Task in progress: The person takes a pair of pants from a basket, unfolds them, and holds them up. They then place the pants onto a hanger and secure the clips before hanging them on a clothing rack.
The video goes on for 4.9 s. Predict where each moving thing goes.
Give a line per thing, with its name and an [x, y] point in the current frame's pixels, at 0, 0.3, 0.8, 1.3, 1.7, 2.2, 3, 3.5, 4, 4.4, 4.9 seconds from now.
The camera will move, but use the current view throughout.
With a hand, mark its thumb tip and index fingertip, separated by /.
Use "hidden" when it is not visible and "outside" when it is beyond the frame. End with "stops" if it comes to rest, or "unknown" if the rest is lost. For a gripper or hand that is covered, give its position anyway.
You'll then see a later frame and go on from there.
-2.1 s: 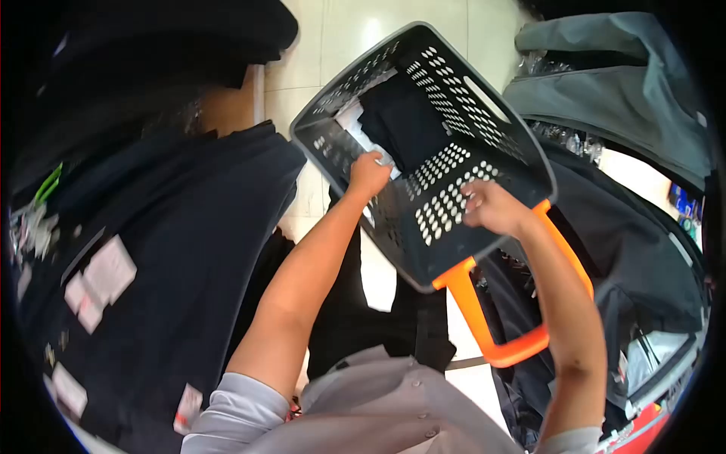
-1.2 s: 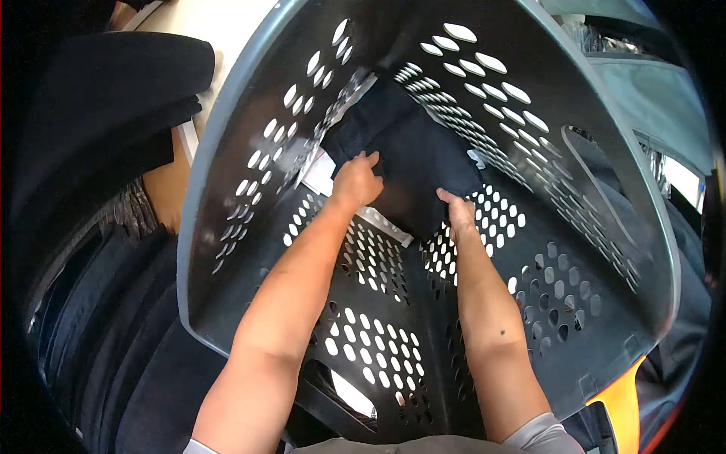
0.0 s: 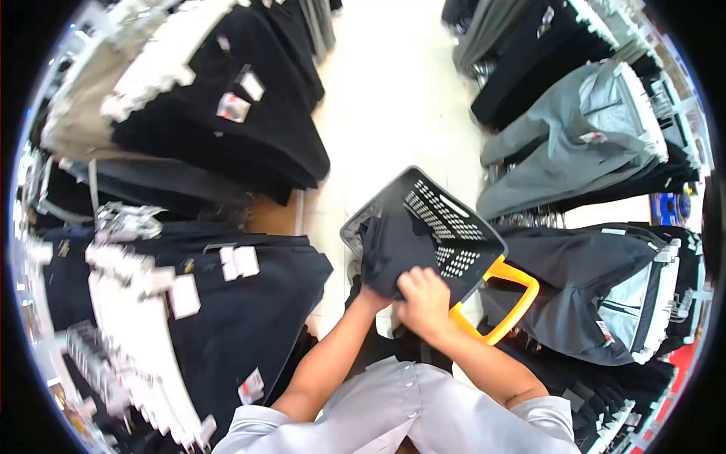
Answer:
dark navy pants: [397, 247] [404, 362] outside outside outside outside outside outside outside outside outside
left hand: [378, 246]/[398, 253] [365, 355]/[399, 332] outside outside outside outside outside outside outside outside outside
right hand: [405, 300]/[406, 288] [406, 438]/[403, 433] [422, 453]/[414, 435] outside outside outside outside outside outside outside outside

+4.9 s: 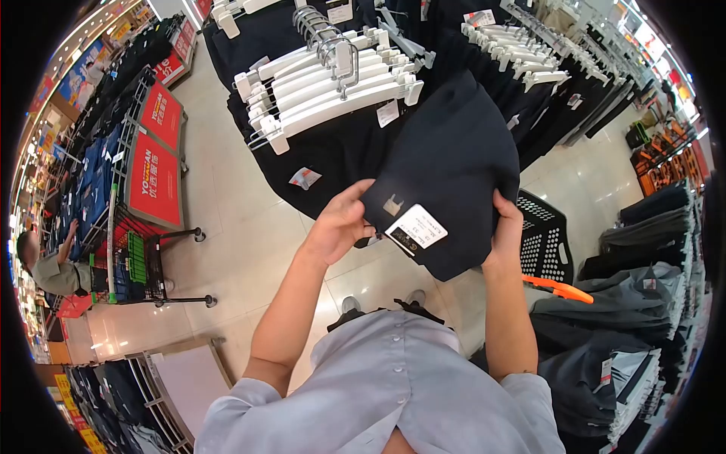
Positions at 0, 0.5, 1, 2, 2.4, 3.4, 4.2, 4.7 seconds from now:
dark navy pants: [448, 182] [468, 188] [447, 225] [453, 209] [479, 216] [458, 215] [443, 219] [442, 217]
left hand: [359, 204]/[383, 184] [435, 247]/[437, 207] [418, 190]/[415, 167] [412, 224]/[413, 201] [432, 238]/[442, 224] [423, 244]/[446, 230] [440, 266]/[436, 274] [448, 298]/[458, 282]
right hand: [495, 190]/[475, 175] [503, 200]/[492, 181] [485, 219]/[483, 209] [455, 260]/[473, 223] [403, 260]/[413, 213] [434, 260]/[457, 229] [429, 265]/[472, 227] [454, 259]/[477, 236]

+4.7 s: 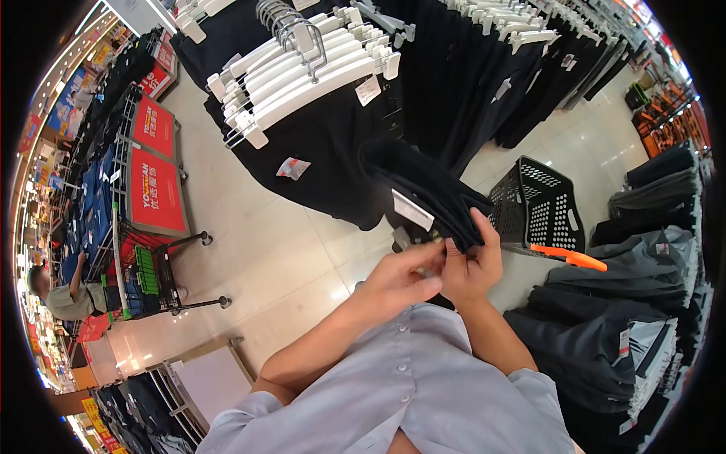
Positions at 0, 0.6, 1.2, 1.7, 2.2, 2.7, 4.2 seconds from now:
dark navy pants: [431, 193] [423, 261] [425, 262] [432, 261] [443, 196] [405, 173] [422, 99]
left hand: [442, 282]/[455, 262] [427, 257]/[422, 252] [429, 243]/[432, 213] [367, 267]/[399, 233] [336, 214]/[331, 205] [318, 203]/[310, 194] [430, 116]/[419, 69]
right hand: [450, 237]/[471, 210] [452, 261]/[465, 226] [457, 256]/[474, 251] [490, 236]/[511, 230] [516, 170]/[530, 166] [480, 132]/[484, 120] [458, 74]/[455, 63]

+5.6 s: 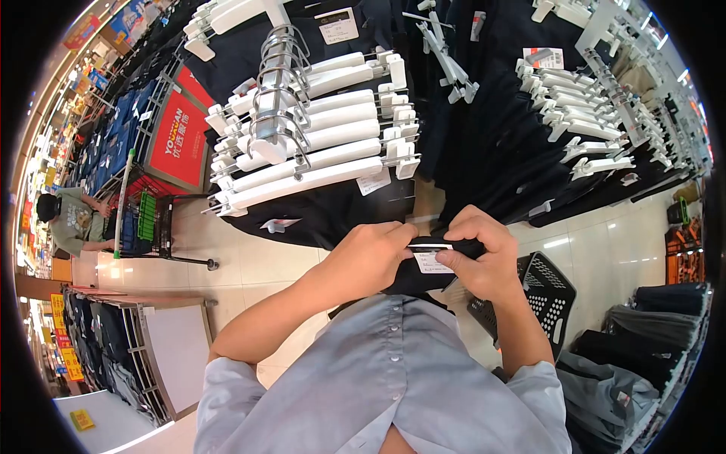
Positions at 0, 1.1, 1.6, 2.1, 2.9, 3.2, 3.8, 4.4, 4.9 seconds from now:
dark navy pants: [414, 270] [405, 268] [414, 261] [415, 265] [414, 251] [416, 246] [382, 244] [364, 244] [356, 246]
white clip hanger: [301, 183] [301, 183] [301, 183] [301, 183] [301, 183] [301, 183] [301, 183] [305, 192] [304, 203]
left hand: [404, 253]/[409, 239] [395, 266]/[388, 249] [397, 265]/[396, 262] [390, 261]/[401, 255] [403, 255]/[396, 248] [405, 248]/[404, 235] [394, 218]/[389, 213] [375, 220]/[375, 209] [364, 221]/[368, 207]
right hand: [439, 258]/[450, 239] [435, 259]/[429, 242] [441, 259]/[440, 251] [444, 249]/[435, 245] [429, 254]/[436, 239] [431, 245]/[439, 233] [409, 177]/[416, 145] [414, 191]/[414, 175] [417, 200]/[417, 187]

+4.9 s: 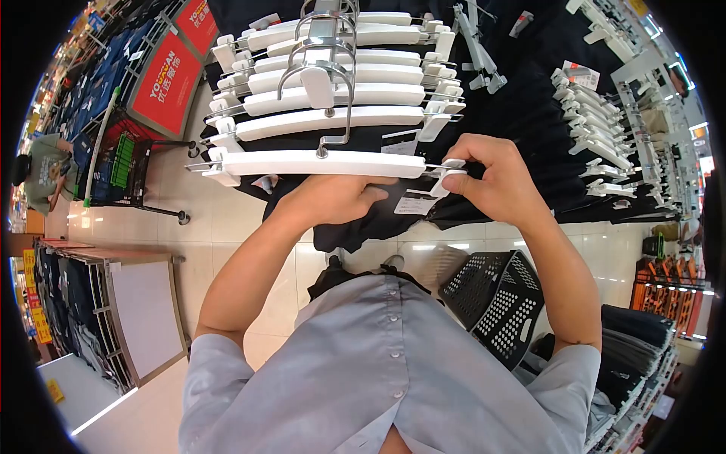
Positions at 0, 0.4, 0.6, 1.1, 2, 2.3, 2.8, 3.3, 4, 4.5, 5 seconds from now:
dark navy pants: [369, 221] [367, 217] [365, 212] [372, 217] [364, 193] [365, 186] [364, 182] [348, 199] [340, 196] [337, 192] [326, 204]
white clip hanger: [323, 163] [321, 164] [321, 160] [339, 157] [360, 150] [354, 144] [264, 163] [274, 155] [263, 158] [259, 152] [276, 154]
left hand: [383, 195]/[387, 180] [381, 200]/[376, 178] [383, 196]/[375, 168] [369, 212]/[375, 168] [238, 210]/[228, 186] [228, 208]/[210, 181] [226, 208]/[210, 183] [222, 212]/[207, 190] [215, 214]/[207, 207] [209, 207]/[203, 197] [201, 193]/[196, 188]
right hand: [452, 183]/[455, 169] [442, 182]/[449, 170] [442, 184]/[447, 169] [445, 185]/[440, 148] [446, 175]/[437, 135] [439, 174]/[433, 131] [353, 221]/[340, 193] [205, 198]/[200, 168] [200, 204]/[198, 180] [197, 200]/[195, 180] [198, 196]/[195, 179]

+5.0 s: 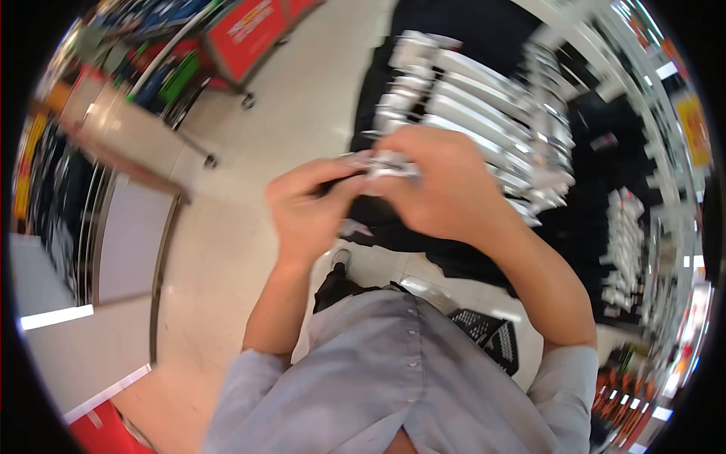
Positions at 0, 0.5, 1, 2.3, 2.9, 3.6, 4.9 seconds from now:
dark navy pants: [391, 221] [365, 204] [326, 178] [404, 230] [405, 205] [405, 205] hidden
white clip hanger: [454, 184] [439, 181] [505, 203] [501, 211] [505, 203] [505, 203] hidden
black shopping basket with orange handle: [488, 338] [488, 338] [488, 338] [488, 338] [488, 338] [494, 385] [553, 374]
left hand: [359, 177]/[357, 168] [340, 148]/[334, 137] [556, 248]/[569, 240] [551, 260]/[568, 240] [493, 265]/[498, 266] [479, 391]/[484, 389] [545, 374]/[542, 376]
right hand: [376, 183]/[380, 165] [533, 246]/[543, 241] [525, 244]/[531, 231] [540, 259]/[545, 253] [547, 268]/[551, 265] [477, 441]/[473, 448] [542, 402]/[537, 402]

